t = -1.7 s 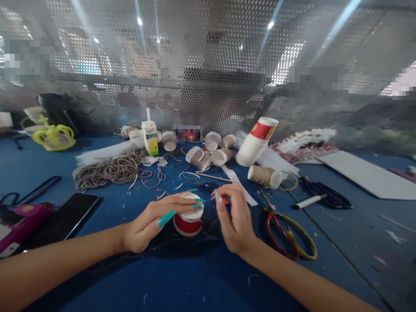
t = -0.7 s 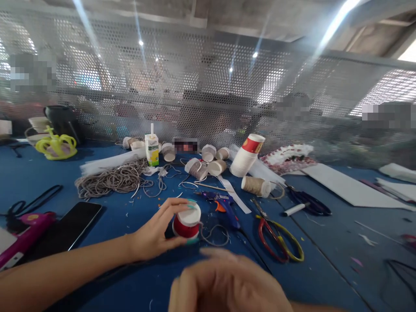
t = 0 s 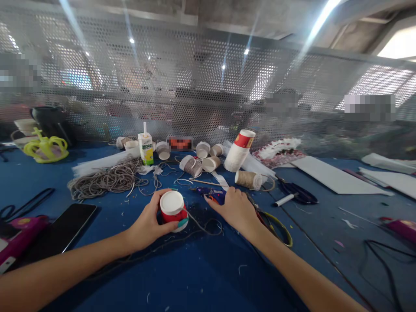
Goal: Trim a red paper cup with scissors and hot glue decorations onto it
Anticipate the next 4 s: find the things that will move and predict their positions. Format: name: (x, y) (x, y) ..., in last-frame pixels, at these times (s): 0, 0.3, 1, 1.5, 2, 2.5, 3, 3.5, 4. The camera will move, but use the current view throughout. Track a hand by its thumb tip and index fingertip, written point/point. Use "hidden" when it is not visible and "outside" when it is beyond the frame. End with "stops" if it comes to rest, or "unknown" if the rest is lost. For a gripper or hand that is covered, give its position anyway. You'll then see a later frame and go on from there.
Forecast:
strand of twine: (203, 230) (199, 228) (191, 223) (192, 227) stops
left hand: (179, 221)/(173, 191) (176, 213)/(175, 197) (163, 204)/(170, 193) (178, 224)/(174, 197) (179, 226)/(175, 199) (179, 223)/(175, 199) (178, 222)/(174, 198) (178, 221)/(174, 198) (179, 219)/(172, 196)
right hand: (207, 196)/(225, 196) (216, 200)/(225, 201) (210, 199)/(226, 197) (212, 203)/(227, 197) (208, 205)/(228, 200) (216, 205)/(228, 203) (215, 204)/(226, 202) (217, 204)/(226, 203) (211, 202)/(229, 197)

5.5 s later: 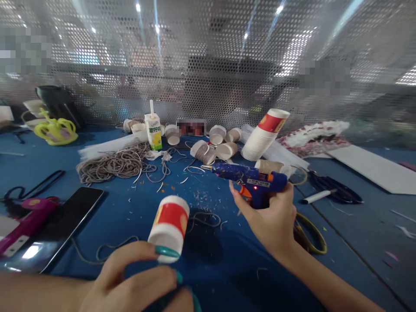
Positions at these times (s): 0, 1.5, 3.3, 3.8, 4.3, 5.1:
red and white paper cup: hidden (174, 198) (192, 206) (178, 191) (183, 197) (183, 198)
blue hot glue gun: (252, 180) (228, 183) (232, 192) stops
strand of twine: hidden (190, 230) hidden (191, 226) (195, 226) (196, 224)
twine-wrapped cup with white mesh: (203, 153) (203, 153) (203, 153) (203, 153) (205, 151) (178, 152)
right hand: (233, 186)/(262, 183) (222, 191)/(238, 182) (194, 222)/(207, 184) unknown

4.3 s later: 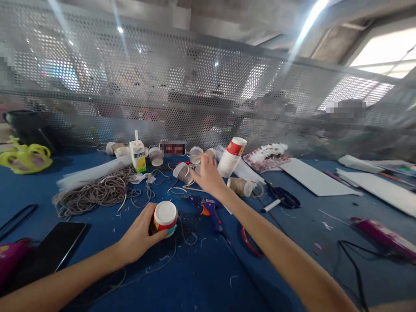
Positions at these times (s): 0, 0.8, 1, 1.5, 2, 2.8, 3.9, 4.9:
red and white paper cup: (166, 219) (165, 220) (166, 220) (166, 220) (166, 220) (166, 220) (168, 236) (167, 237)
twine-wrapped cup with white mesh: (184, 173) (160, 174) stops
twine-wrapped cup with white mesh: (196, 155) (188, 153) (183, 156) (183, 156) (183, 156) (192, 155) (192, 160) (192, 160)
twine-wrapped paper cup: (211, 153) (211, 153) (207, 154) (200, 155) (207, 153) stops
left hand: (166, 228)/(166, 214) (164, 229)/(167, 211) (164, 229)/(167, 211) (164, 229)/(167, 211) (165, 231)/(168, 211) (165, 231)/(168, 210) (167, 237)/(171, 212) (169, 241)/(172, 211)
right hand: (190, 174)/(194, 164) (185, 154)/(188, 151) (195, 152)/(199, 147) (202, 150)/(204, 147) (193, 155)/(181, 150) (192, 164)/(192, 157) (179, 235)/(173, 205) (175, 252)/(172, 218)

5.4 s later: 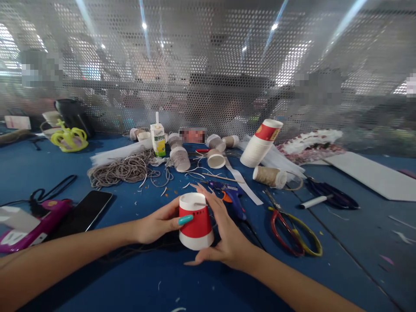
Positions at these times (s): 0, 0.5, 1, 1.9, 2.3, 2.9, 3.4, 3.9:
red and white paper cup: (195, 220) (196, 220) (195, 221) (193, 222) (190, 216) (176, 194) (180, 203) (182, 203)
left hand: (186, 220)/(198, 199) (183, 217)/(190, 193) (185, 219)/(195, 202) (182, 208)/(188, 199) (190, 221)/(192, 187) (180, 204)/(176, 177) (183, 208)/(179, 180) (186, 209)/(179, 179)
right hand: (197, 262)/(201, 189) (183, 253)/(205, 192) (183, 253)/(204, 194) (183, 256)/(201, 197) (183, 246)/(205, 191) (222, 199)/(234, 202) (221, 192)/(230, 192) (223, 195)/(235, 193)

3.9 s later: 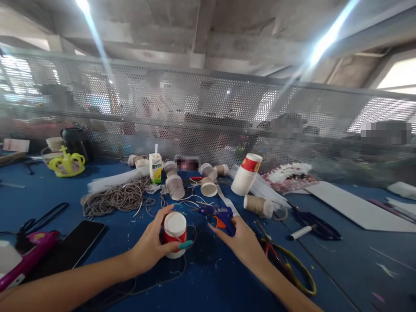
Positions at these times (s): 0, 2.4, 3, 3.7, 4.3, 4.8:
red and white paper cup: (175, 234) (177, 234) (176, 232) (173, 235) (178, 249) (178, 240)
blue hot glue gun: (220, 218) (271, 61) (249, 152) (214, 218) stops
left hand: (179, 240)/(173, 207) (180, 249)/(175, 210) (181, 247)/(177, 211) (179, 241)/(175, 210) (181, 254)/(185, 217) (179, 251)/(177, 213)
right hand: (215, 225)/(226, 223) (290, 36)/(291, 38) (237, 167)/(244, 167) (213, 233)/(219, 212) (189, 245)/(181, 221) (211, 236)/(208, 217)

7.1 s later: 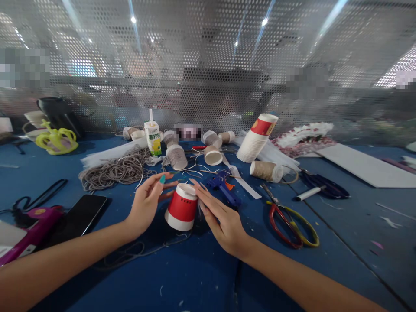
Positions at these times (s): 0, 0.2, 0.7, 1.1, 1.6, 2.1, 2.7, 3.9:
red and white paper cup: (182, 207) (183, 207) (191, 199) (192, 197) (192, 195) (194, 195) (184, 188) (178, 205)
strand of twine: (170, 242) (170, 242) (189, 233) stops
left hand: (163, 180)/(167, 175) (150, 177)/(154, 175) (172, 193)/(179, 189) (180, 204)/(185, 195) (184, 210)/(179, 217) (180, 207)/(181, 208) (180, 200)/(176, 170) (184, 214)/(179, 184)
right hand: (205, 209)/(197, 187) (206, 208)/(197, 187) (208, 190)/(201, 184) (210, 199)/(203, 184) (202, 224)/(187, 208) (208, 206)/(197, 196) (198, 209)/(196, 177) (223, 185)/(234, 184)

